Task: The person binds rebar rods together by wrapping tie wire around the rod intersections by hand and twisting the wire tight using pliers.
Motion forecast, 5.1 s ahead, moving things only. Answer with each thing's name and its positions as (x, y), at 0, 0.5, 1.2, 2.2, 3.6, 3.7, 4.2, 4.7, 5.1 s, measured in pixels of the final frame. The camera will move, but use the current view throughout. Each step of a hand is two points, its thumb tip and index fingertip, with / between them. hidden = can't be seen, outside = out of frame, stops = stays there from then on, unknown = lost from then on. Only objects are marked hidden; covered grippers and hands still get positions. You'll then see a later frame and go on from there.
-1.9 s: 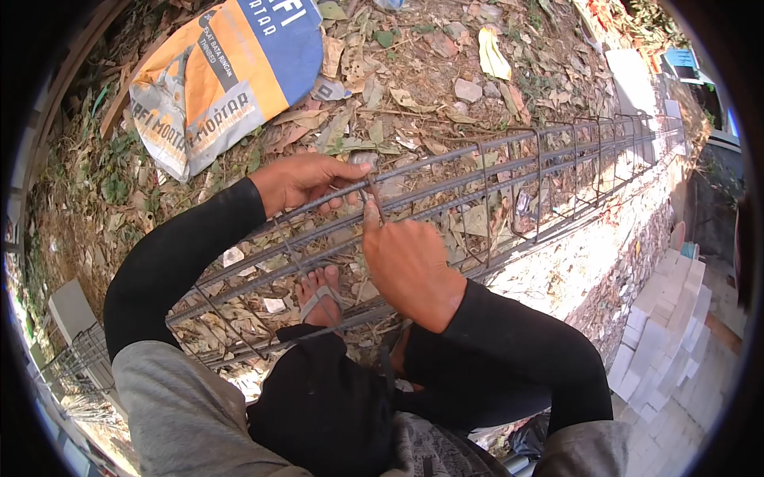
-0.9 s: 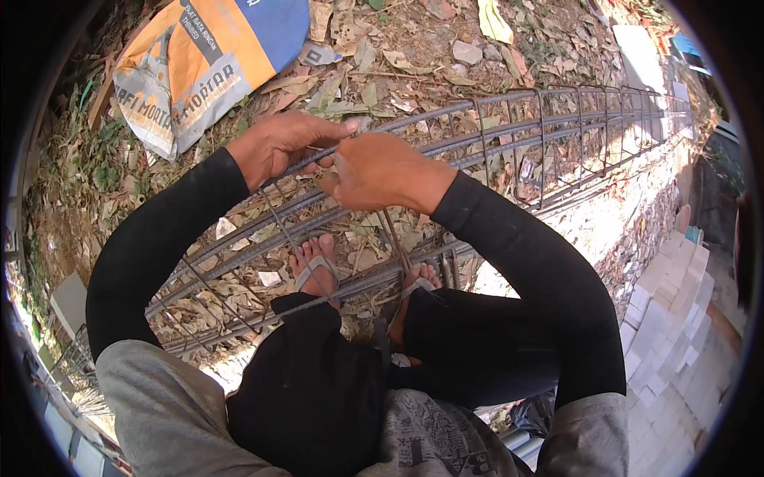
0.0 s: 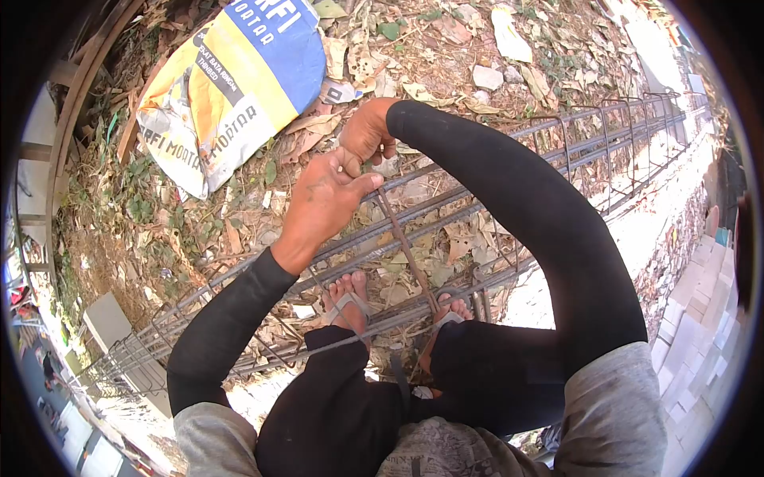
rusty steel pliers: (481, 304) (481, 304) (481, 304) (481, 304) (479, 300) (482, 300) (619, 309) (417, 162) (408, 164)
short piece of tie wire: (368, 171) (368, 168) (365, 167) (380, 171) (388, 193) (386, 193) (380, 190) (367, 192) (368, 195)
left hand: (376, 179)/(356, 183) (371, 180)/(352, 185) (375, 181)/(357, 184) (380, 187)/(371, 180) (388, 196)/(380, 184) (385, 195)/(377, 180) (374, 217)/(372, 186) (368, 212)/(373, 187) (366, 212)/(374, 184)
right hand: (355, 180)/(361, 173) (359, 182)/(350, 183) (345, 162)/(354, 165) (376, 134)/(386, 147) (485, 328)/(490, 317) (490, 331)/(494, 320) (627, 337)/(624, 313) (528, 159)/(422, 119) (510, 156)/(414, 115)

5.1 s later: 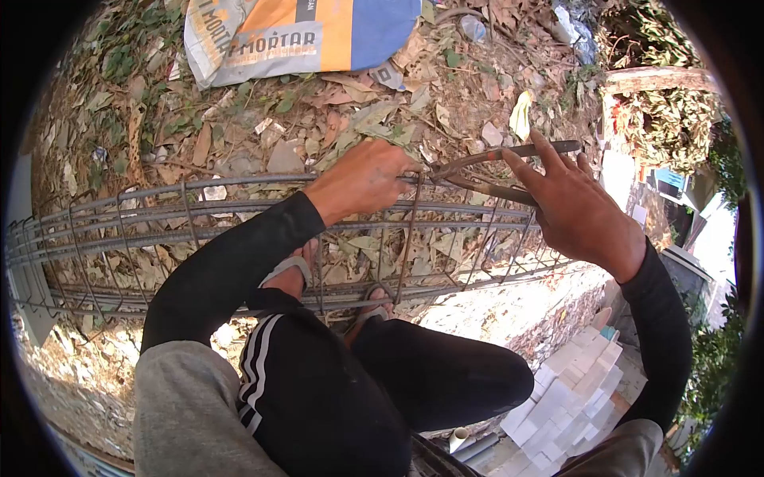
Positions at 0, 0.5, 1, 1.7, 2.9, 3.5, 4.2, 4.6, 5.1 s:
rusty steel pliers: (492, 173) (484, 175) (480, 176) (465, 167) (469, 156) (480, 172) (470, 159) (471, 163) (476, 173)
short piece of tie wire: (425, 174) (422, 179) (420, 178) (417, 177) (414, 176) (414, 178) (413, 176) (408, 177) (415, 175)
right hand: (552, 203)/(513, 148) (536, 204)/(503, 155) (532, 204)/(494, 167) (528, 165)/(487, 152) (510, 155)/(516, 155) (507, 184)/(534, 187) (508, 168)/(522, 162) (523, 196)/(520, 175) (516, 186)/(524, 179)

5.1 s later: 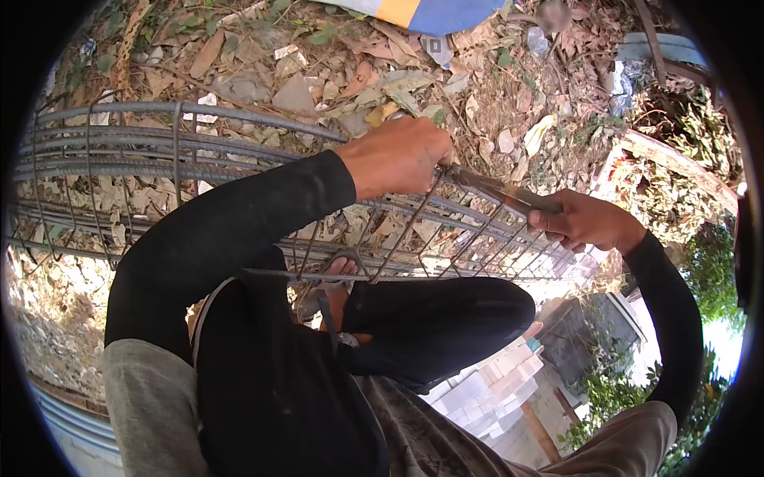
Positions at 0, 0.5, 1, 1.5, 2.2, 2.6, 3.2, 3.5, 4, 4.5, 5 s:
rusty steel pliers: (501, 192) (500, 186) (506, 180) (475, 227) (499, 190) (502, 201) (500, 187) (503, 179) (505, 177) (501, 181) (500, 172)
right hand: (534, 222)/(539, 214) (536, 209)/(521, 189) (533, 181)/(533, 196) (480, 286)/(495, 244) (530, 214)/(529, 210) (528, 209)/(516, 211) (550, 217)/(544, 168) (543, 196)/(534, 174) (560, 196)/(542, 145) (557, 191)/(531, 150) (552, 166)/(546, 147)

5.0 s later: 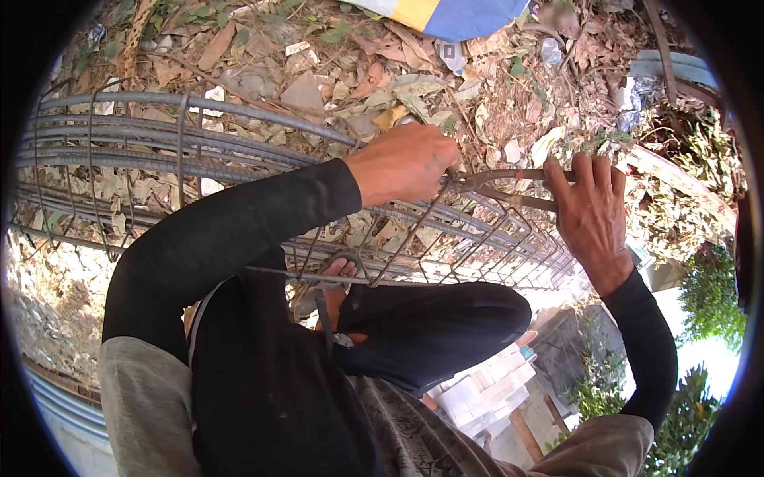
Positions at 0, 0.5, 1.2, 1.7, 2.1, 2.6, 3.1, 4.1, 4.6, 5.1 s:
rusty steel pliers: (507, 186) (496, 142) (493, 129) (508, 153) (500, 131) (509, 154) (518, 198) (517, 192) (511, 171) (509, 194)
left hand: (425, 172)/(437, 168) (430, 183)/(459, 149) (428, 175)/(444, 154) (428, 177)/(433, 169) (433, 176)/(452, 145) (436, 176)/(462, 146) (434, 171)/(453, 150) (433, 176)/(448, 157) stops
right hand: (560, 183)/(555, 164) (525, 110)/(509, 98) (512, 103)/(488, 89) (547, 138)/(518, 111) (523, 99)/(498, 92) (538, 158)/(536, 134) (556, 246)/(548, 231) (542, 208)/(553, 223) (562, 179)/(550, 139) (550, 234)/(545, 200)

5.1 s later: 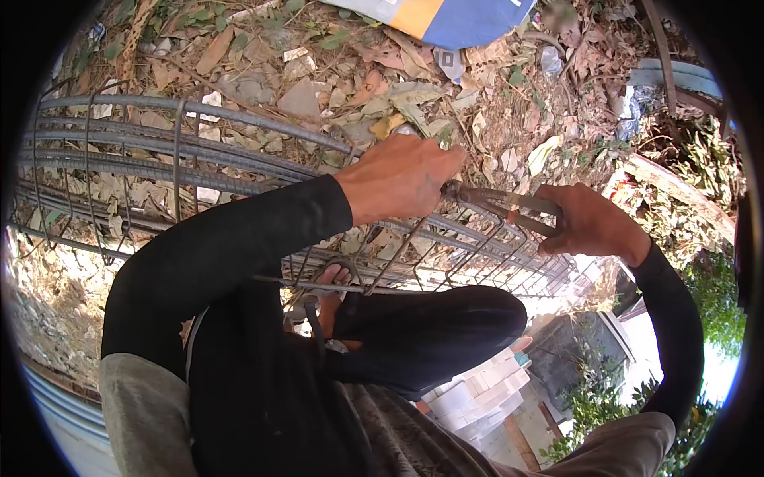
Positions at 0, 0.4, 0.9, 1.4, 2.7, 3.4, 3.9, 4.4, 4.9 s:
rusty steel pliers: (504, 206) (507, 186) (500, 204) (499, 216) (446, 377) (369, 298) (369, 299) (396, 336) (425, 375)
left hand: (426, 187)/(438, 167) (428, 189)/(440, 173) (428, 191)/(434, 183) (418, 192)/(425, 183) (623, 396)/(621, 364) outside/(611, 448) (591, 439)/(604, 369) (532, 189)/(506, 113) (558, 80)/(521, 52)
right hand: (544, 247)/(540, 213) (558, 200)/(561, 169) (548, 243)/(543, 195) (534, 242)/(533, 247) (434, 387)/(448, 369) (363, 308)/(371, 307) (361, 309)/(367, 299) (373, 347)/(373, 341) (418, 374)/(413, 380)

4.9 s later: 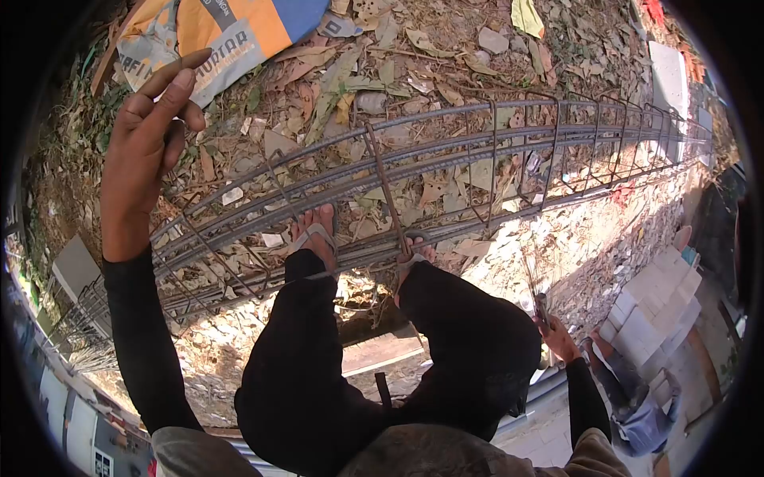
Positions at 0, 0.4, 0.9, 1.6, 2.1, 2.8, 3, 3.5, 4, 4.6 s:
rusty steel pliers: (543, 317) (576, 398) (619, 449) outside outside (130, 464) (138, 465) outside (174, 473) outside
bundle of thin tie wires: (529, 274) (568, 347) (627, 405) outside outside (114, 448) (121, 452) outside (168, 468) (157, 472)
left hand: (187, 73)/(206, 61) (200, 411)/(211, 399) outside outside outside outside outside (120, 458)/(123, 458) (112, 456)/(115, 456) (100, 452)/(101, 453)
right hand: (533, 319)/(533, 327) (566, 402)/(563, 408) (613, 450)/(602, 449) outside outside (137, 472)/(146, 473) (143, 471)/(150, 469) outside (168, 472)/(173, 470) (159, 476)/(164, 475)

